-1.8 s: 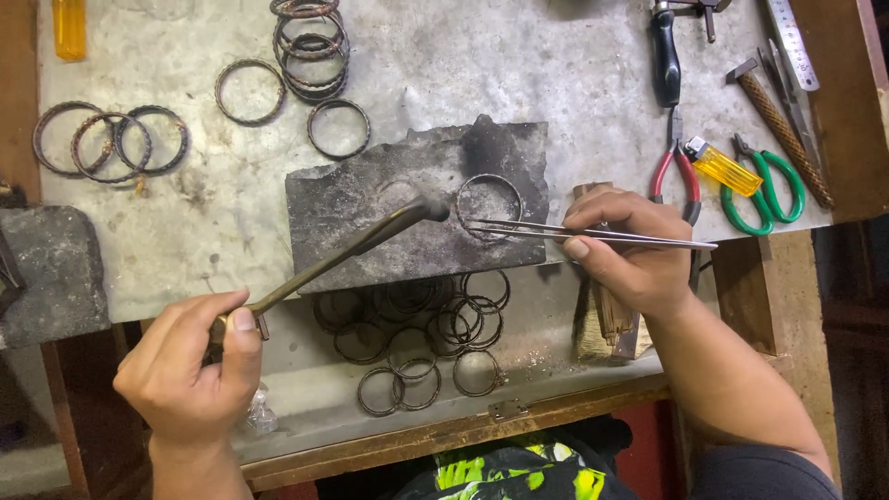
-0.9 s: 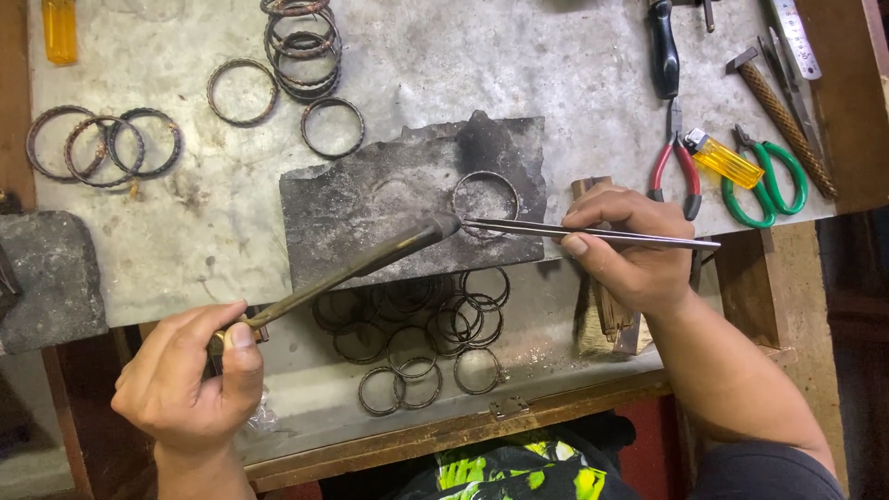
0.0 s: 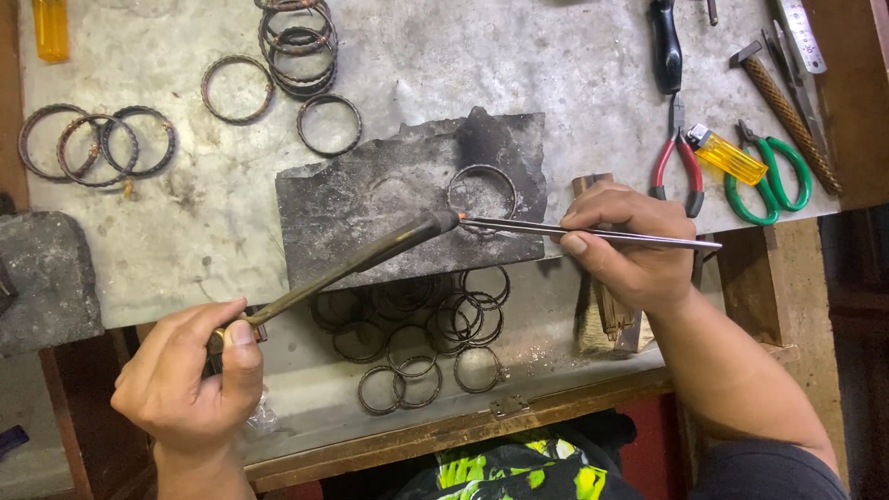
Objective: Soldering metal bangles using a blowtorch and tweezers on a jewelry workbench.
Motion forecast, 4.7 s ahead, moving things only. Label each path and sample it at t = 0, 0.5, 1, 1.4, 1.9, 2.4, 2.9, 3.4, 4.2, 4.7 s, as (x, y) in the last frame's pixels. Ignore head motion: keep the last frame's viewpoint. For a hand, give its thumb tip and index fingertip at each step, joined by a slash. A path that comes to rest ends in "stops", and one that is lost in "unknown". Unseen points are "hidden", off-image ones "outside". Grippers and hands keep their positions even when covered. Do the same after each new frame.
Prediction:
brass blowtorch: (335, 274) (335, 272) (339, 272) (328, 272) (294, 254) (297, 257) (325, 268) (296, 254) (276, 247) (279, 251)
long steel tweezers: (590, 233) (591, 233) (591, 233) (592, 233) (598, 231) (612, 227) (624, 209) (617, 207) (628, 202) (554, 323)
dark twisted metal bangle: (481, 197) (481, 197) (481, 197) (481, 197) (481, 197) (481, 197) (481, 199) (480, 199) (495, 172) (457, 212)
left hand: (235, 325)/(237, 306) (235, 322)/(238, 306) (242, 323)/(245, 305) (231, 323)/(234, 304) (196, 323)/(207, 303) (198, 324)/(209, 306) (229, 320)/(235, 304) (200, 322)/(211, 305) (176, 329)/(192, 307) (181, 324)/(195, 309)
right hand: (565, 237)/(568, 224) (566, 236)/(568, 226) (565, 237)/(567, 224) (564, 239)/(569, 223) (574, 236)/(578, 218) (591, 225)/(593, 215) (603, 203)/(608, 193) (590, 197)/(595, 190) (606, 192)/(615, 181) (535, 307)/(535, 318)

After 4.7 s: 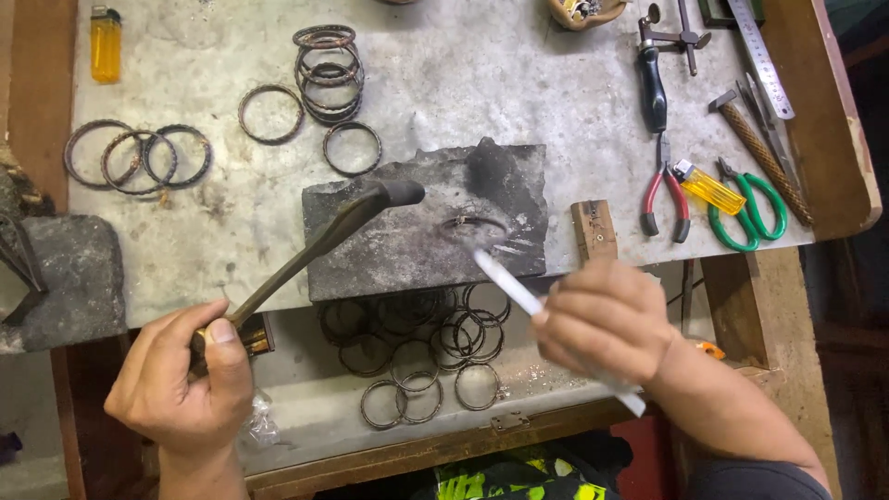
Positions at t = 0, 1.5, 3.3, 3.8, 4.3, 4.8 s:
brass blowtorch: (304, 258) (345, 275) (382, 254) (352, 269) (356, 262) (343, 265)
long steel tweezers: (558, 331) (573, 272) (591, 261) (581, 262) stops
dark twisted metal bangle: (472, 226) (449, 249) stops
left hand: (213, 321)/(223, 309) (266, 318)/(267, 306) (133, 247)/(151, 252) (251, 325)/(257, 307) (258, 318)/(263, 300) (253, 315)/(261, 303)
right hand: (541, 316)/(541, 327) (550, 269)/(552, 257) (573, 257)/(579, 246) (561, 259)/(567, 245) stops

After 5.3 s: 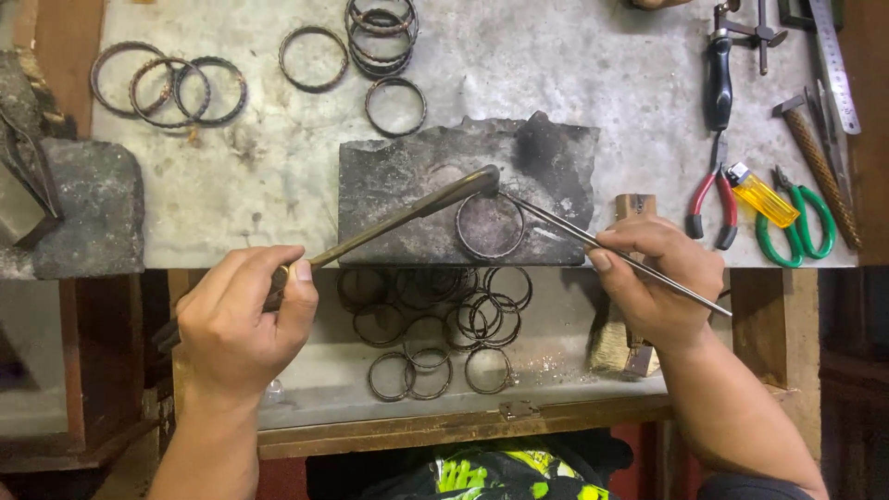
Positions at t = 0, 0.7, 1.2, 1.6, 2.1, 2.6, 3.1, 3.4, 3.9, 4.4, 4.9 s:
brass blowtorch: (385, 228) (383, 228) (384, 231) (386, 232) (386, 231) (388, 229) (389, 229) (390, 228) (349, 212) (348, 217) (340, 214)
long steel tweezers: (617, 254) (616, 256) (618, 262) (615, 261) (612, 260) (613, 261) (613, 262) (613, 262) (625, 261) (626, 273) (621, 268)
left hand: (298, 263)/(298, 254) (293, 270)/(294, 258) (290, 274)/(288, 259) (290, 271)/(291, 259) (291, 270)/(292, 258) (293, 269)/(291, 257) (296, 269)/(295, 258) (297, 268)/(297, 257) (261, 262)/(264, 251) (262, 263)/(265, 254) (248, 264)/(252, 255)
right hand: (597, 251)/(606, 238) (595, 253)/(604, 240) (595, 261)/(608, 243) (585, 259)/(598, 244) (584, 258)/(595, 246) (586, 257)/(596, 247) (586, 257)/(597, 247) (586, 258)/(598, 248) (600, 257)/(609, 243) (589, 261)/(591, 248) (587, 262)/(593, 249)

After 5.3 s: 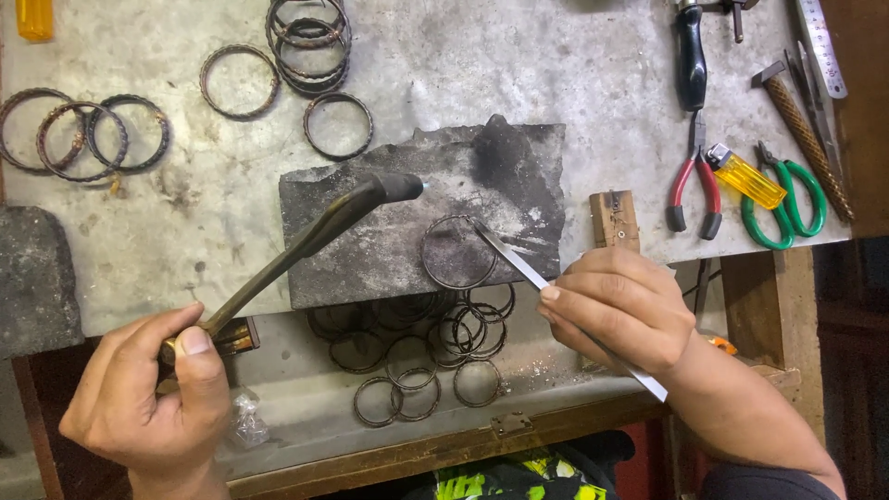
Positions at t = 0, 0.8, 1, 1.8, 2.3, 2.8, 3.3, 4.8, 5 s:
brass blowtorch: (289, 257) (279, 245) (271, 238) (264, 238) (251, 232) (112, 202) (82, 203) (342, 274) (343, 274)
long steel tweezers: (569, 308) (606, 275) (609, 266) (642, 200) (658, 227) (634, 217) (403, 26) (604, 249) (602, 249)
dark twisted metal bangle: (458, 253) (460, 261) (462, 252) (585, 172) (501, 286) (430, 383) stops
dark twisted metal bangle: (338, 126) (338, 126) (338, 126) (338, 126) (338, 126) (338, 126) (334, 130) (463, 248) (463, 248)
left hand: (183, 330)/(195, 311) (173, 327)/(188, 309) (167, 327)/(181, 307) (161, 326)/(178, 306) (151, 328)/(168, 310) (53, 341)/(88, 315) (27, 339)/(65, 312) (234, 331)/(237, 315) (234, 329)/(238, 317)
right hand: (542, 307)/(550, 294) (581, 275)/(585, 258) (579, 262)/(578, 246) (654, 191)/(671, 212) (651, 221)/(638, 229) (553, 207)/(553, 202) (374, 51)/(372, 41) (580, 256)/(585, 237) (579, 259)/(582, 239)

